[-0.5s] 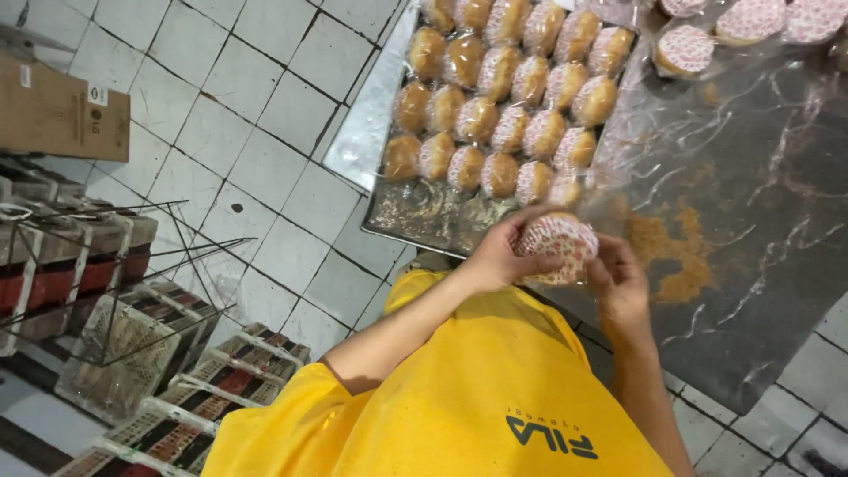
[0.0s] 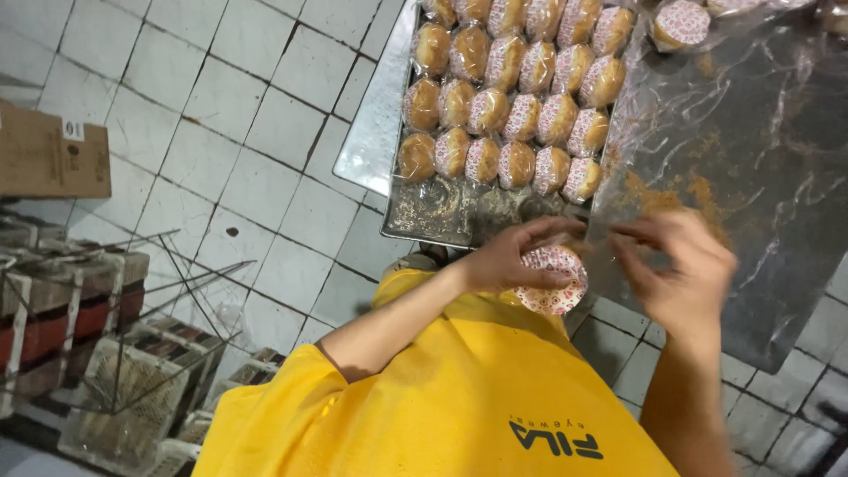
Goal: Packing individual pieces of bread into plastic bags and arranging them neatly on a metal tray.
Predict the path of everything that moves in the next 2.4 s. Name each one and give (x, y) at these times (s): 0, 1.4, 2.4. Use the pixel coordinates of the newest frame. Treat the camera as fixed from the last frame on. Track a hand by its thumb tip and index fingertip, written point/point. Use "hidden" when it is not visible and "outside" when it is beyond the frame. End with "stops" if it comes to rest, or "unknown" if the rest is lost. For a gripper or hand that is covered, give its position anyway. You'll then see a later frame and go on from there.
bun with patterned paper liner in clear plastic bag: (553, 277) (597, 288) (604, 263)
left hand: (566, 280)/(585, 224) (599, 279)/(618, 224) (603, 175)/(609, 176)

